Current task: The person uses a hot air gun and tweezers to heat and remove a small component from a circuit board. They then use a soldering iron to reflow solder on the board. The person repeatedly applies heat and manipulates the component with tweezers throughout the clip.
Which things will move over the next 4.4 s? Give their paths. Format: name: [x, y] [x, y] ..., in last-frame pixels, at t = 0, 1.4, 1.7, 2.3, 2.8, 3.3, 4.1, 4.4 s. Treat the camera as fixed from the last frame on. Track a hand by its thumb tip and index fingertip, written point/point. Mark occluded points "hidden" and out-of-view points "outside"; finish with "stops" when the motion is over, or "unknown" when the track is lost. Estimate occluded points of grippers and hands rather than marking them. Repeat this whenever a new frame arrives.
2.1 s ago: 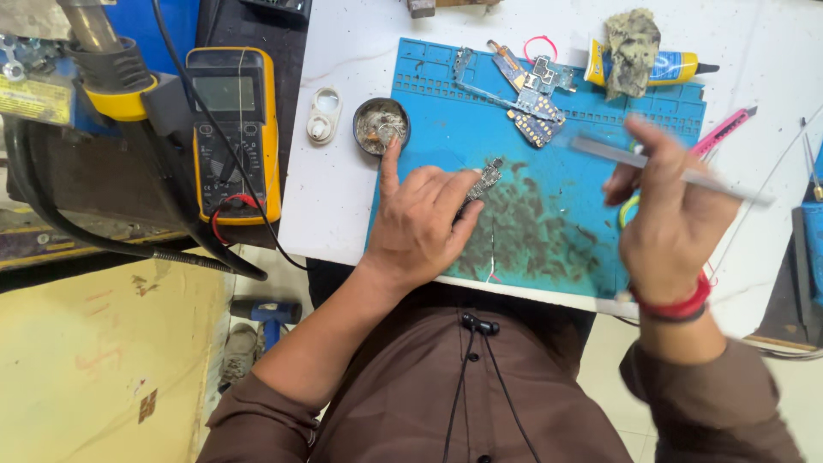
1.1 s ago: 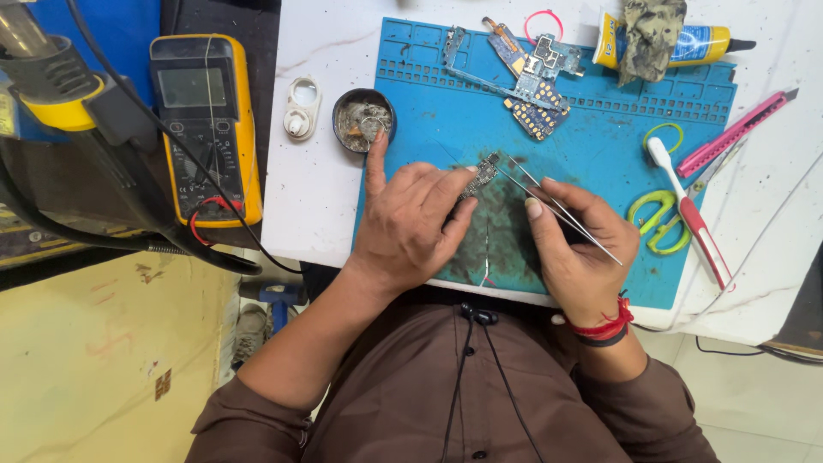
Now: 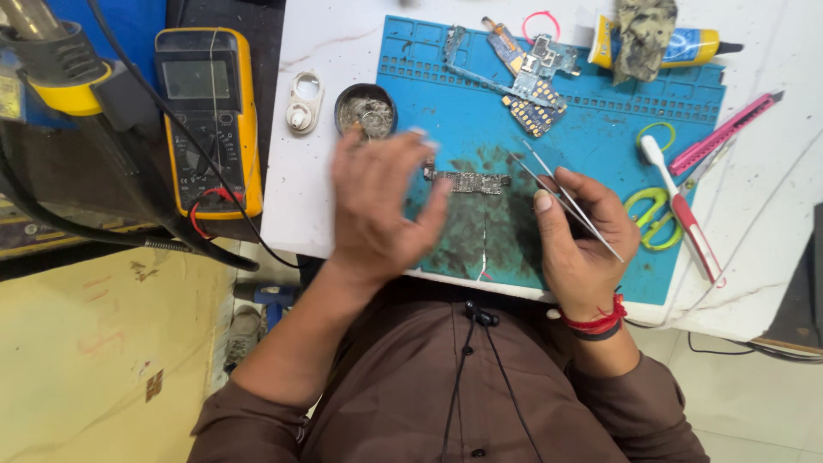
metal tweezers: [570, 205] [503, 228] [501, 228] [505, 221] [499, 225] [514, 225] [570, 252] [563, 244]
round black flux tin: [365, 113] [423, 176] [423, 175] [423, 175] [425, 176] [422, 172] [384, 129] [384, 129]
left hand: [443, 178]/[424, 139] [450, 202]/[404, 147] [448, 201]/[402, 147] [451, 200]/[402, 148] [450, 202]/[402, 149] [449, 198]/[399, 142] [476, 205]/[470, 177] [479, 201]/[469, 187]
right hand: [544, 197]/[561, 175] [477, 216]/[485, 207] [474, 214]/[482, 205] [479, 212]/[486, 200] [472, 217]/[480, 203] [490, 219]/[499, 204] [556, 244]/[567, 228] [548, 236]/[556, 223]

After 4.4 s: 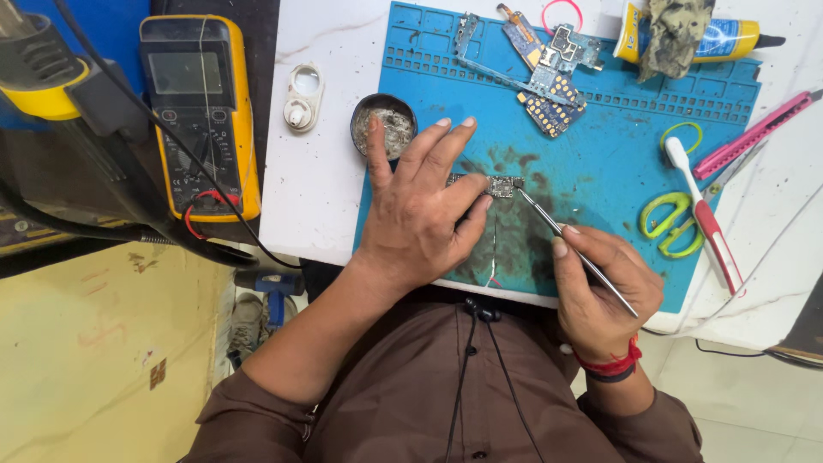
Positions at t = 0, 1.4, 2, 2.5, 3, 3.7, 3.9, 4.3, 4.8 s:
right hand: [561, 242]/[570, 229] [571, 241]/[584, 226] [563, 244]/[577, 228] [565, 244]/[579, 228] [568, 243]/[587, 226] [560, 239]/[571, 224] [563, 235]/[571, 225] [562, 236]/[570, 225] [549, 240]/[555, 229]

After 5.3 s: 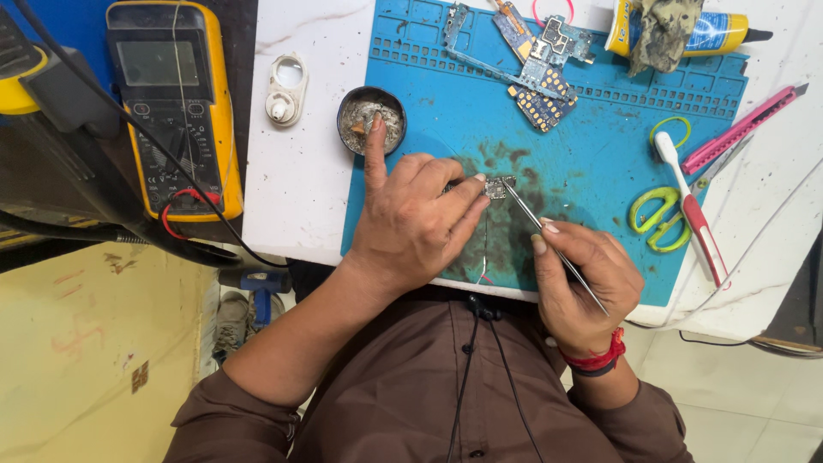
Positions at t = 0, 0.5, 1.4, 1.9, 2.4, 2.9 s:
metal tweezers: [556, 247] [559, 253] [574, 250] [574, 252] [572, 249] [568, 247]
right hand: [540, 236]/[548, 229] [543, 238]/[550, 231] [560, 236]/[567, 228] [558, 236]/[566, 230] stops

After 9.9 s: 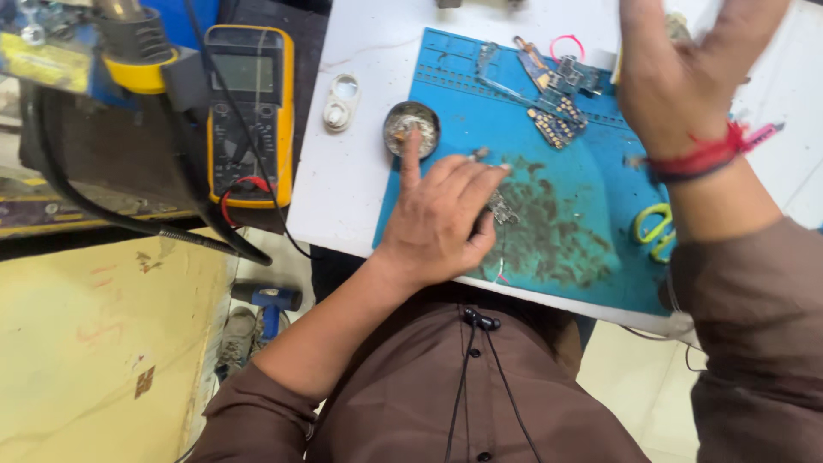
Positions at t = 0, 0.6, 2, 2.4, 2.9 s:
metal tweezers: hidden [611, 233] [575, 234] [574, 234] [560, 236]
small dark circuit board: [496, 201] [499, 187] stops
left hand: [489, 217]/[502, 166] [500, 208]/[498, 166] [497, 196]/[490, 176] stops
right hand: [669, 22]/outside [618, 219]/[601, 198] [552, 211]/[561, 199] [551, 213]/[559, 201] [532, 218]/[548, 202]

